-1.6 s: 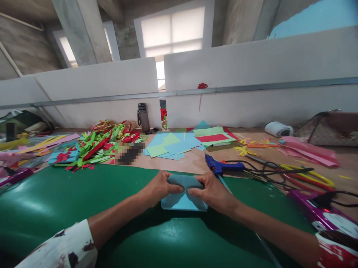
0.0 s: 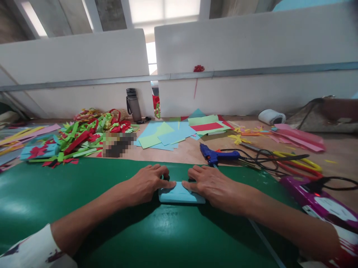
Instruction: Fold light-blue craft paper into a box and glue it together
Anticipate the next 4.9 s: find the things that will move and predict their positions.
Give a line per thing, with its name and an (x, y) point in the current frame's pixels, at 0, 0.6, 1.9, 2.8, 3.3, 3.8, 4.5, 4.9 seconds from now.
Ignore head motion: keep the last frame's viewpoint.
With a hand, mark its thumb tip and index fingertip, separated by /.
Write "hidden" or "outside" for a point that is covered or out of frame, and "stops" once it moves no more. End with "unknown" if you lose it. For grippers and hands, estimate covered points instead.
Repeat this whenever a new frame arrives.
left hand: (153, 184)/(176, 186) (157, 184)/(176, 185) (156, 184)/(173, 184) (155, 182)/(172, 184) (159, 184)/(177, 184) (150, 183)/(165, 187) (158, 184)/(174, 185) (147, 184)/(163, 190)
right hand: (201, 187)/(186, 190) (211, 189)/(190, 189) (201, 186)/(183, 187) (216, 189)/(193, 186) (205, 187)/(186, 189) (222, 191)/(196, 185) (207, 187)/(192, 188) (222, 191)/(202, 188)

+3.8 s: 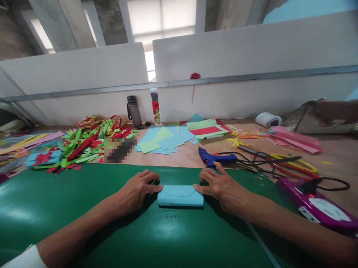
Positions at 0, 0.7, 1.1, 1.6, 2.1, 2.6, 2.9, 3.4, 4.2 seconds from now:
folded light-blue paper box: (180, 196) (181, 196) (180, 196) (179, 195) (181, 171) (183, 167) (184, 171) (184, 176) (175, 176)
left hand: (150, 186)/(164, 190) (158, 188)/(173, 188) (147, 188)/(163, 194) (155, 175)/(161, 172) (171, 176)/(169, 158) (167, 175)/(169, 161) (169, 178)/(168, 179) (172, 180)/(172, 181) (171, 166)/(174, 172)
right hand: (220, 194)/(195, 188) (205, 190)/(191, 192) (220, 193)/(201, 192) (198, 191)/(195, 195) (196, 161)/(194, 166) (196, 159)/(197, 164) (196, 161)/(198, 166) (195, 165)/(193, 172) (191, 167)/(188, 158)

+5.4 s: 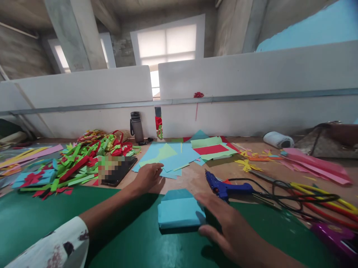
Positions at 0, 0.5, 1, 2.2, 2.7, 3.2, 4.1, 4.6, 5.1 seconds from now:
folded light-blue paper box: (180, 210) (179, 200) (182, 191) stops
light-blue paper sheet: (169, 171) (174, 172) (185, 164) (187, 224) (183, 231) (179, 233) stops
left hand: (161, 171)/(164, 168) (167, 172)/(167, 174) (153, 172)/(159, 173) outside/(179, 250) (180, 248)/(175, 264) (160, 245)/(153, 257) (145, 237)/(137, 252) (143, 240)/(136, 250) (146, 245)/(143, 253)
right hand: (200, 225)/(193, 199) (194, 209)/(191, 210) (199, 190)/(201, 184) (219, 253)/(217, 266) (200, 247)/(202, 257) (202, 242)/(216, 261) (203, 236)/(213, 250) (204, 236)/(215, 251) (203, 244)/(213, 253)

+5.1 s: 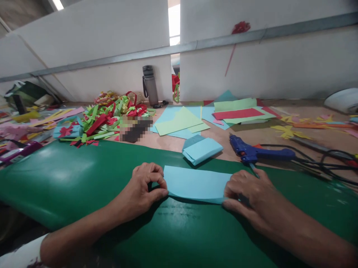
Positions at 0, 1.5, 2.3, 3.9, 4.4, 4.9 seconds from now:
left hand: (166, 189)/(164, 194) (165, 185)/(158, 191) (165, 183)/(159, 190) (169, 177)/(169, 175) (206, 210)/(213, 191) (194, 191)/(197, 170)
right hand: (223, 197)/(232, 206) (225, 191)/(234, 204) (227, 192)/(236, 206) (227, 183)/(232, 193) unknown

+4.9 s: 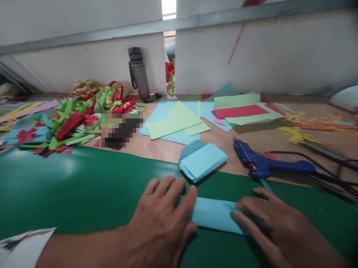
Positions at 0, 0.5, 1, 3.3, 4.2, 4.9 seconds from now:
light-blue paper sheet: (204, 213) (201, 213) (201, 214) (200, 211) (190, 212) (191, 213)
left hand: (195, 227)/(198, 194) (183, 199)/(192, 191) (185, 201)/(197, 200) (181, 241)/(187, 206) (217, 243)/(238, 229) (216, 245)/(242, 231)
right hand: (235, 213)/(243, 225) (237, 210)/(244, 225) (240, 209)/(249, 228) (242, 208)/(244, 215) (260, 219)/(248, 196) (262, 217)/(251, 205)

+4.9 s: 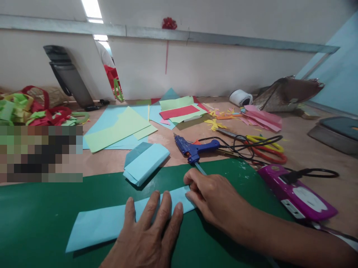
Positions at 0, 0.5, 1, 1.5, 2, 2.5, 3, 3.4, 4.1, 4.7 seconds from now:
light-blue paper sheet: (136, 217) (137, 217) (134, 217) (146, 209) (145, 209) (141, 211) (141, 216) (145, 215) (148, 218) (151, 221)
left hand: (161, 235)/(182, 210) (159, 235)/(182, 211) (175, 254)/(183, 211) (161, 244)/(166, 202) outside/(120, 210) outside/(151, 213) outside/(167, 219) outside/(153, 230) unknown
right hand: (192, 192)/(185, 185) (189, 189)/(183, 182) (188, 193)/(184, 195) (195, 204)/(176, 199) (199, 201)/(176, 197) (191, 205)/(182, 202) (193, 220)/(168, 213) (204, 221)/(191, 209) (219, 225)/(211, 220) (191, 228)/(165, 230)

